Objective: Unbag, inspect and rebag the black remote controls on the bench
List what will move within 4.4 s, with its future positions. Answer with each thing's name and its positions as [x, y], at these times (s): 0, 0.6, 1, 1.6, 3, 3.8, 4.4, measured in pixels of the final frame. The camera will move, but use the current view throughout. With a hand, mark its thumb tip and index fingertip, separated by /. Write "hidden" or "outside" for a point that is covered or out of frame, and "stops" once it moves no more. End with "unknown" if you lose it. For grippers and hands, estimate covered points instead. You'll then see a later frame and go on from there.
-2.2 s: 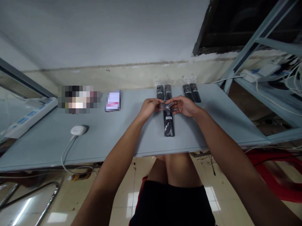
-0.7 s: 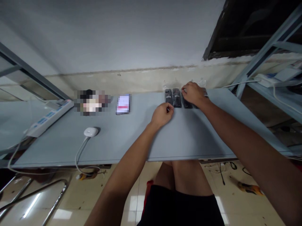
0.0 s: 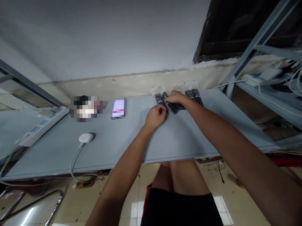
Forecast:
black remote control: [170, 104] [167, 97] [161, 101] [166, 109] [168, 105] [173, 113] [172, 108]
clear plastic bag: [169, 102] [167, 97] [162, 102] [161, 105] [149, 104] [140, 120] [139, 121]
left hand: [164, 111]/[166, 112] [154, 96]/[149, 93] [146, 93]/[147, 91] [147, 92]/[145, 90] [139, 93]/[137, 95] [167, 118]/[171, 110] [162, 116]/[167, 106]
right hand: [164, 102]/[166, 100] [176, 94]/[177, 95] [175, 102]/[171, 104] [177, 110]/[168, 112] [179, 103]/[178, 102] [175, 110]/[174, 107] [179, 101]/[183, 100]

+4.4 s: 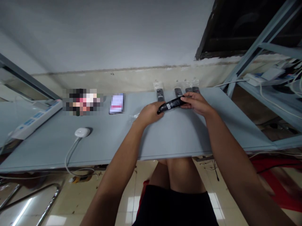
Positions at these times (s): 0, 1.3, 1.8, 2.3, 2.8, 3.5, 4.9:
black remote control: [171, 105] [183, 95] [171, 96] [172, 104] [166, 104] [162, 100] [159, 102]
clear plastic bag: [137, 117] [154, 114] [163, 116] stops
left hand: [161, 113]/[167, 103] [163, 116]/[170, 108] [174, 120]/[178, 110] [168, 108]/[174, 103] [160, 107]/[165, 100] [152, 105]/[157, 97] [153, 106]/[158, 99]
right hand: [179, 99]/[183, 97] [179, 94]/[181, 88] [172, 105]/[168, 97] [171, 108]/[168, 102] [171, 106]/[171, 101] [175, 105]/[175, 97] [174, 106]/[174, 96]

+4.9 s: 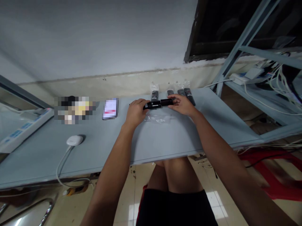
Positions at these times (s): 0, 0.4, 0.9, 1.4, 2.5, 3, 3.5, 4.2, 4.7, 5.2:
black remote control: [152, 105] [158, 104] [161, 107] [163, 108] [176, 92] [173, 98] [168, 98] [167, 100] [163, 107] [162, 115]
clear plastic bag: [155, 118] [155, 118] [155, 118] [155, 118] [155, 121] [147, 117] [143, 120] [148, 125] [156, 139] [157, 137]
left hand: [146, 109]/[151, 102] [149, 110]/[153, 102] [158, 112]/[162, 104] [160, 112]/[163, 106] [163, 129]/[167, 115] [159, 118]/[158, 107] [159, 112]/[157, 105] [158, 107]/[157, 103] [157, 111]/[157, 114] [160, 109]/[158, 110]
right hand: [167, 108]/[167, 99] [167, 100]/[167, 100] [164, 103]/[163, 104] [163, 105]/[163, 102] [173, 95]/[177, 91] [169, 100]/[184, 82] [164, 101]/[174, 84] [163, 102]/[174, 85] [163, 109]/[167, 89] [163, 110]/[163, 99]

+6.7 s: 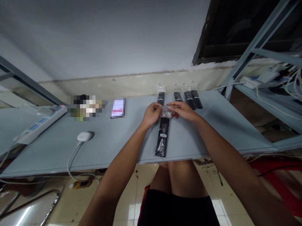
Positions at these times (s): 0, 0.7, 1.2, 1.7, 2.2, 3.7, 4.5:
black remote control: [163, 137] [164, 129] [165, 126] [167, 125] [170, 108] [181, 97] [181, 97]
black remote control: [161, 99] [161, 99] [161, 99] [161, 99] [159, 101] [157, 99] [171, 109]
clear plastic bag: [163, 132] [165, 126] [165, 124] [167, 124] [170, 107] [181, 95] [181, 95]
clear plastic bag: [161, 97] [161, 97] [161, 97] [161, 97] [161, 99] [156, 98] [141, 103]
left hand: [162, 107]/[161, 108] [167, 110]/[163, 111] [163, 111]/[163, 107] [158, 110]/[163, 108] [160, 112]/[160, 108] [142, 85]/[144, 83] [168, 114]/[170, 102]
right hand: [166, 109]/[166, 107] [168, 105]/[166, 107] [167, 112]/[164, 109] [167, 113]/[168, 110] [170, 99]/[171, 98] [170, 100]/[166, 106] [173, 109]/[171, 106]

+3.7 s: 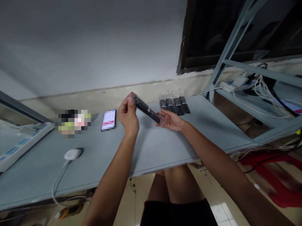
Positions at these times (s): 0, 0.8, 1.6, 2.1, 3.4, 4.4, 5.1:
black remote control: [147, 110] [161, 117] [176, 109] hidden [154, 114] [150, 114] [148, 115]
clear plastic bag: [146, 109] [132, 114] [144, 122] [150, 127] [152, 129] stops
left hand: [131, 99]/[133, 95] [159, 122]/[160, 110] [152, 126]/[152, 118] [164, 133]/[161, 124] [146, 119]/[149, 111] stops
right hand: [161, 109]/[157, 114] [164, 117]/[162, 114] [174, 101]/[175, 102] unknown

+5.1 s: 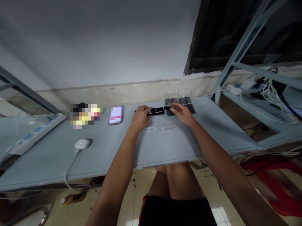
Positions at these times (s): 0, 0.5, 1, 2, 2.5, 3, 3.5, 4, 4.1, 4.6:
black remote control: [154, 112] [162, 115] [163, 116] [174, 108] [169, 107] [168, 110] [165, 120] [165, 141] [164, 146] [163, 142]
clear plastic bag: [157, 126] [157, 126] [157, 126] [147, 125] [143, 126] [153, 134] [161, 144] [165, 141] [164, 143] [163, 138]
left hand: [150, 116]/[154, 108] [158, 118]/[163, 112] [162, 118]/[168, 111] [165, 126]/[164, 115] [164, 119]/[162, 113] [163, 113]/[163, 112] [162, 118]/[161, 119] [163, 115]/[162, 117] [163, 115]/[163, 117] [162, 113]/[162, 115]
right hand: [170, 110]/[170, 106] [167, 111]/[168, 113] [166, 116]/[165, 112] [169, 111]/[175, 97] [164, 113]/[174, 95] [167, 111]/[174, 97] [166, 117]/[167, 104] [164, 120]/[166, 123] [163, 122]/[166, 127] [164, 116]/[169, 118]

